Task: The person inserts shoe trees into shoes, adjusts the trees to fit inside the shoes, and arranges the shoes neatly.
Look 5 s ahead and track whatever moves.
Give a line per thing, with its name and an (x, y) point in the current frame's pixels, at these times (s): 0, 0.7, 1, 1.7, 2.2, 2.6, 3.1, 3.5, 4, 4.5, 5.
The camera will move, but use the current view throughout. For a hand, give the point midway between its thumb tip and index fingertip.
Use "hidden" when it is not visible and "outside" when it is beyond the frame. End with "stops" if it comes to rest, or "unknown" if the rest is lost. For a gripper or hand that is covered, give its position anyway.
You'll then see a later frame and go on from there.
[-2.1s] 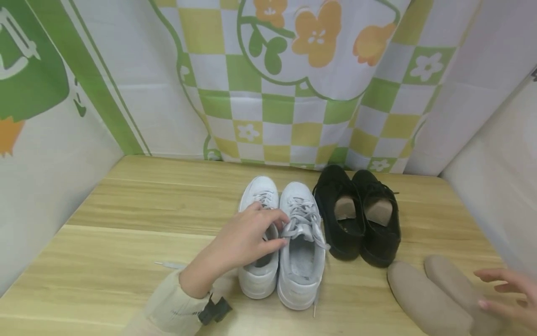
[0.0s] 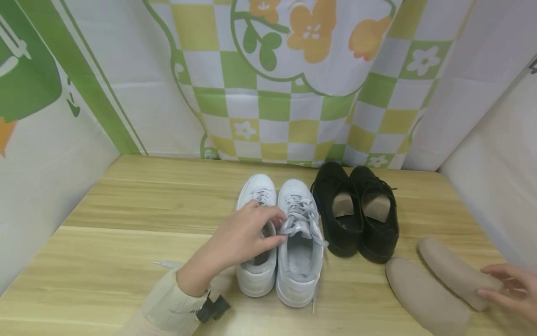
beige shoe tree: (458, 273) (460, 262) (461, 259) (453, 248) (425, 247) (400, 244) (372, 241) (352, 249) (334, 267) (322, 266) (320, 278)
right hand: (468, 279) (468, 266) (471, 259) (465, 248) (442, 245) (413, 243) (384, 241) (362, 243) (338, 257) (323, 260) (330, 271)

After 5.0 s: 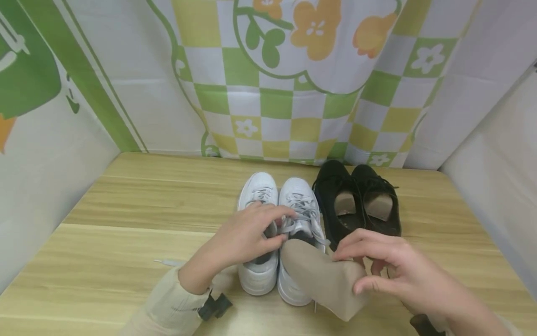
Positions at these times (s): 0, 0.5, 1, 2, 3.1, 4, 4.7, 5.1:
beige shoe tree: (324, 278) (321, 277) (321, 277) (311, 269) (305, 256) (301, 249) stops
right hand: (334, 271) (327, 260) (329, 265) (308, 256) (305, 252) (299, 241) stops

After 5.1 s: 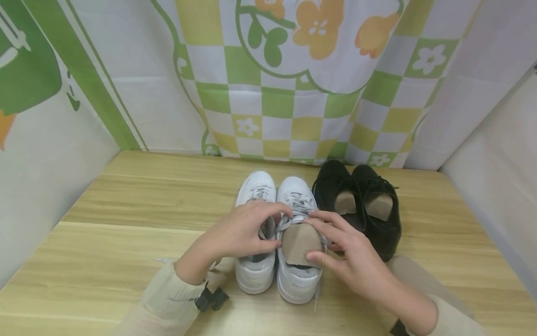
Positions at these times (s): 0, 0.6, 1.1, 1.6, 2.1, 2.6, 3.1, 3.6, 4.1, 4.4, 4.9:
right hand: (297, 237) (295, 236) (295, 234) (295, 233) (295, 234) (297, 226) (297, 225) (296, 232) (298, 234) (299, 235) (293, 222)

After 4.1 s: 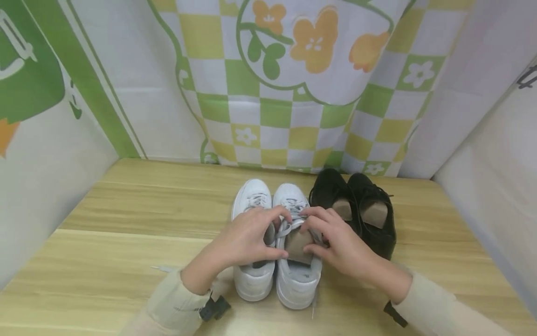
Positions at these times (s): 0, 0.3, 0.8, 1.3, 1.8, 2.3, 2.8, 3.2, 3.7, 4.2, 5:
left hand: (282, 236) (282, 236) (282, 236) (282, 237) (281, 237) (283, 231) (280, 230) (280, 230) (282, 231) (272, 228) (245, 224)
right hand: (296, 240) (296, 241) (291, 228) (288, 227) (287, 229) (289, 228) (303, 242) (301, 276) (305, 274) (346, 261) (419, 272)

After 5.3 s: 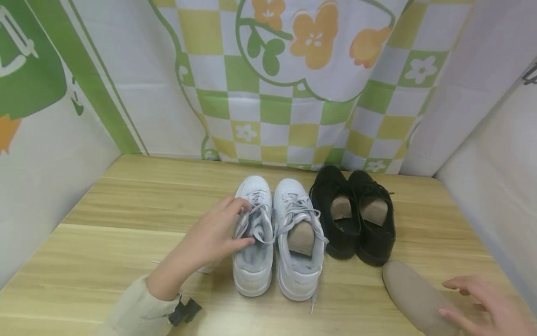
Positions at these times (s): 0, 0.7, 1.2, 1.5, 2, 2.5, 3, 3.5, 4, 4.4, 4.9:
beige shoe tree: (421, 299) (423, 303) (426, 297) (427, 292) (428, 284) (417, 268) (381, 252) (341, 250) (296, 252) (280, 248) (277, 245)
right hand: (428, 294) (440, 315) (441, 304) (439, 299) (443, 292) (436, 275) (400, 259) (367, 252) (326, 246) (308, 241) (290, 230)

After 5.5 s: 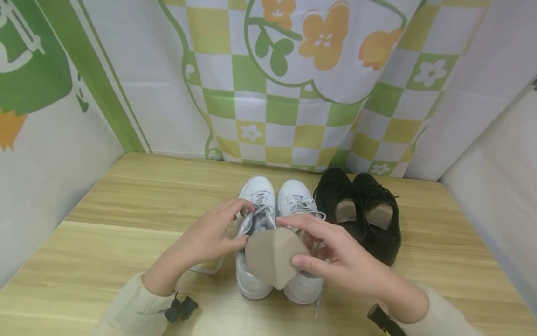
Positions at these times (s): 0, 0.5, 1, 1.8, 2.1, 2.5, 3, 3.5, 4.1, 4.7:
beige shoe tree: (275, 257) (269, 264) (267, 257) (266, 261) (263, 262) (259, 265) (254, 259) (253, 249) (256, 245) (256, 243)
right hand: (278, 242) (271, 255) (267, 245) (267, 249) (261, 246) (259, 256) (253, 244) (253, 236) (258, 241) (257, 236)

